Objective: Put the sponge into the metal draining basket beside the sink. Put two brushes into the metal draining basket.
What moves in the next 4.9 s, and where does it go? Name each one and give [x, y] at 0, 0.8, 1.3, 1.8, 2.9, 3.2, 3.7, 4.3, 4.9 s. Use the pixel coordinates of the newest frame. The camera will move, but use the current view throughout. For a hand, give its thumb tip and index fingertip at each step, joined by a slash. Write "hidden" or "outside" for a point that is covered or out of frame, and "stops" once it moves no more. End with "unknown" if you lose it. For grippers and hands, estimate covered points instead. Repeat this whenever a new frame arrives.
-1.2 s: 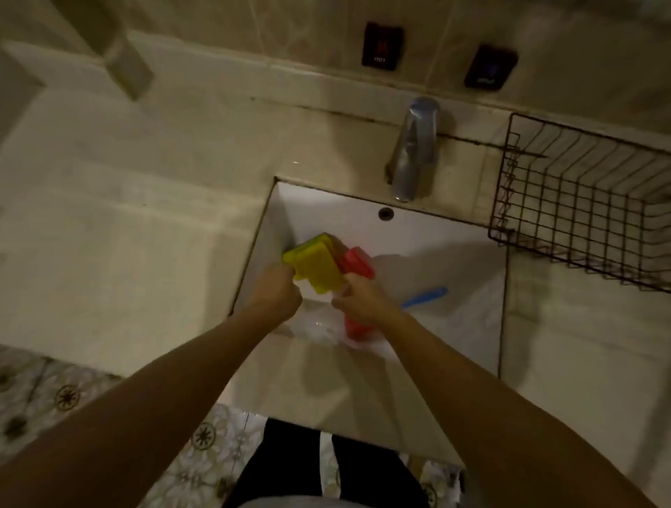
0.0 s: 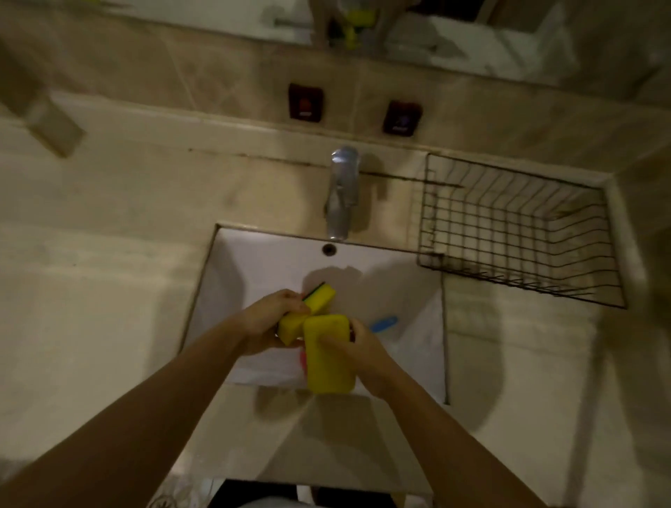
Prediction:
yellow and green sponge: [328, 353] [527, 259] [459, 197] [467, 209] stops
yellow and green sponge: [305, 310] [466, 263] [442, 245] [461, 231] [462, 195] [457, 196] [468, 188] stops
red sponge brush with blue handle: [375, 327] [375, 327] [375, 327] [375, 327] [375, 327] [375, 327] [375, 327] [354, 339] [336, 323]
left hand: [310, 310]/[310, 306] [479, 283]/[468, 255] [433, 261]/[449, 234] [455, 246]/[464, 219] [427, 253]/[432, 216] [427, 255]/[428, 217] [424, 241]/[415, 225] [353, 339]/[361, 342] [365, 332]/[368, 333]
right hand: [319, 333]/[329, 317] [539, 226]/[513, 231] [460, 210]/[460, 192] [471, 244]/[457, 212] [467, 206]/[474, 186] [470, 218]/[473, 181] [477, 204]/[486, 157] [373, 334]/[369, 337] [367, 322]/[368, 325]

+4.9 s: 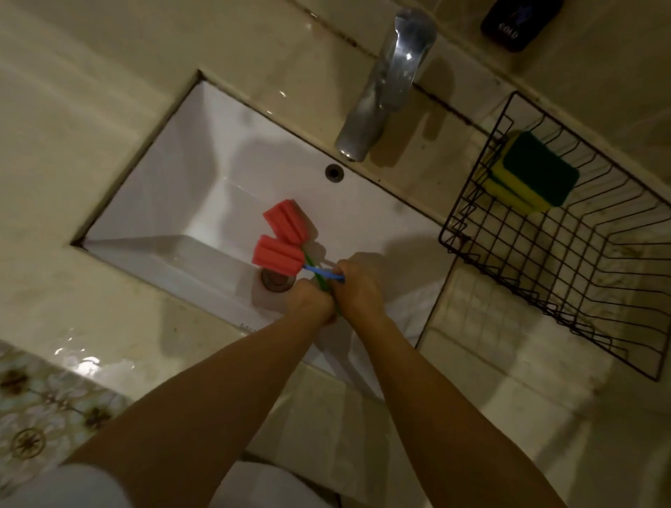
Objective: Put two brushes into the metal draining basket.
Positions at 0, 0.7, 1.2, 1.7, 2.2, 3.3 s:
red sponge brush with blue handle: [302, 265] [363, 250] [539, 222] [513, 224] [534, 216] [534, 216]
red sponge brush with green handle: [303, 249] [330, 325] [483, 308] [539, 234] [562, 242] [536, 247]
left hand: [330, 288]/[333, 290] [394, 331]/[395, 342] [495, 338]/[495, 342] [528, 310]/[527, 316] [540, 308]/[551, 312] [500, 265]/[507, 267]
right hand: [337, 278]/[336, 281] [404, 282]/[404, 276] [570, 271]/[563, 265] [560, 262]/[545, 242] [515, 240]/[504, 238] [524, 262]/[512, 257]

